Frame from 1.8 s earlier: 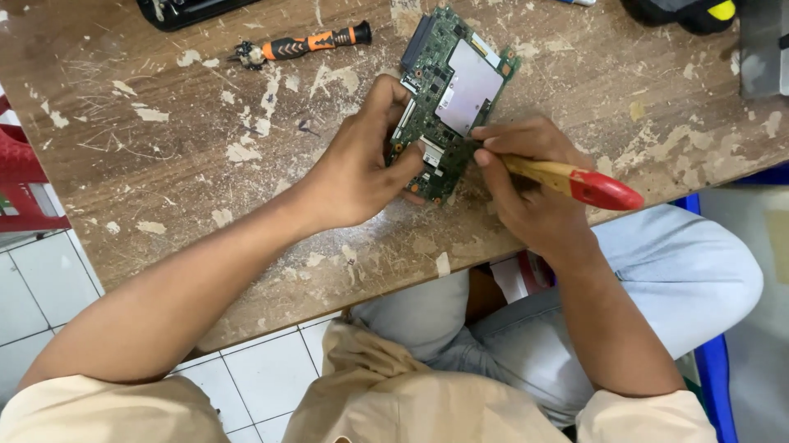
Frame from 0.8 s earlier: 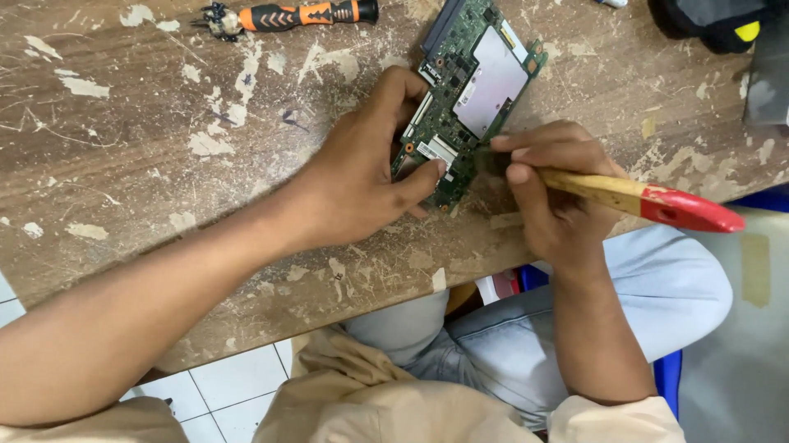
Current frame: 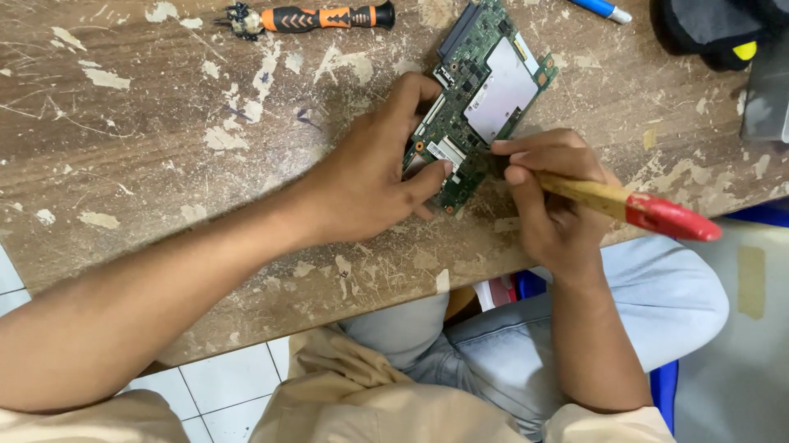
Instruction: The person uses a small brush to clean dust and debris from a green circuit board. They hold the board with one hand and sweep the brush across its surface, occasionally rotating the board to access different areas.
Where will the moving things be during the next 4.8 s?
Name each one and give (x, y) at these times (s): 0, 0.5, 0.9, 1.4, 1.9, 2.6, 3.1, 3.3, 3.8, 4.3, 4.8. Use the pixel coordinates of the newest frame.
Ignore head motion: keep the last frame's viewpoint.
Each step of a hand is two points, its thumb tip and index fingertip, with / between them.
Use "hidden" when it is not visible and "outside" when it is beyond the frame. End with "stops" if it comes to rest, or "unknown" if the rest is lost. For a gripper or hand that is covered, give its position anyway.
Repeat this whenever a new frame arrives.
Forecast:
wooden brush with red-tipped handle: (600, 197) (588, 215) (586, 205) (607, 195) (608, 200) (612, 173) (613, 172) (602, 187) (558, 230) (616, 170) (641, 165)
right hand: (511, 163)/(525, 166) (506, 183)/(518, 181) (502, 165)/(514, 169) (527, 163)/(536, 165) (521, 174)/(529, 169) (536, 139)/(542, 136) (536, 142)/(544, 138) (517, 158)/(524, 160) (473, 220)/(476, 214) (548, 128)/(552, 133) (560, 130)/(561, 135)

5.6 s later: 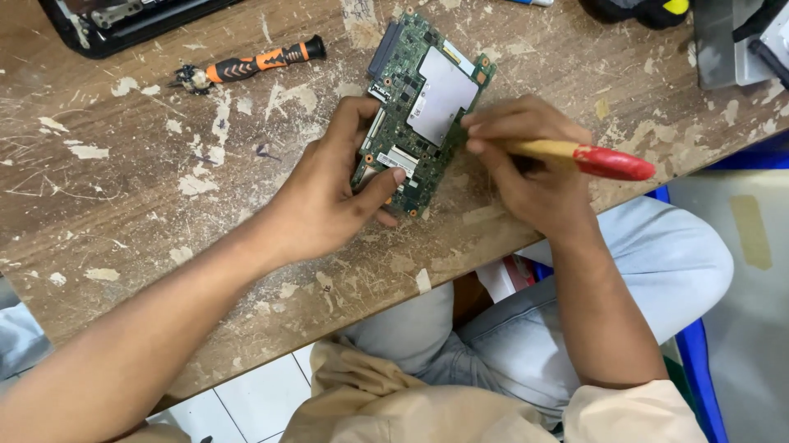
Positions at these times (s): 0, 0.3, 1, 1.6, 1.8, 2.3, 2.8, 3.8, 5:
green circuit board: (424, 114) (427, 117) (427, 116) (427, 118) (427, 120) (426, 120) (426, 120) (426, 120) (429, 149)
wooden brush with red-tipped handle: (555, 151) (560, 157) (565, 146) (575, 139) (557, 161) (554, 161) (551, 165) (561, 171) (609, 129)
left hand: (403, 178)/(389, 122) (404, 179)/(394, 128) (404, 178)/(395, 131) (403, 183)/(397, 127) (407, 181)/(399, 122) (410, 180)/(401, 126) (409, 183)/(402, 122) (409, 183)/(401, 120) (393, 186)/(410, 133)
right hand: (466, 139)/(475, 138) (461, 141)/(474, 144) (467, 139)/(480, 134) (489, 113)/(500, 117) (464, 146)/(476, 142) (463, 160)/(479, 150) (461, 159)/(478, 154) (473, 147)/(489, 147) (511, 125)/(529, 124)

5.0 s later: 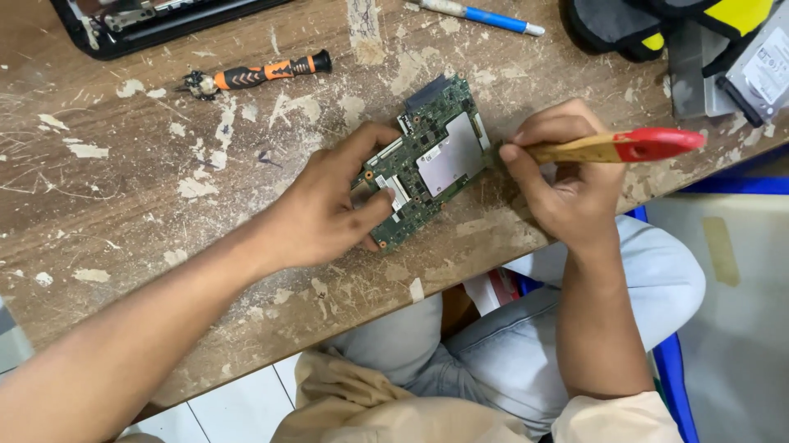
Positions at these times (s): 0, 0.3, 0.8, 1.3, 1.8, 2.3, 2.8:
green circuit board: (427, 161) (427, 163) (426, 178) (425, 187) (427, 188) (427, 201) (431, 204)
wooden brush with red-tipped handle: (594, 149) (603, 138) (621, 125) (586, 123) (599, 139) (554, 150) (600, 147)
left hand: (391, 195)/(409, 146) (391, 197)/(410, 144) (387, 205)/(413, 148) (388, 209)/(411, 155) (392, 211)/(414, 157) (380, 210)/(407, 158) (385, 199)/(400, 175)
right hand: (504, 142)/(521, 141) (513, 141)/(533, 139) (525, 130)/(541, 130) (497, 132)/(517, 132) (507, 132)/(526, 133) (484, 147)/(500, 149) (510, 137)/(528, 133)

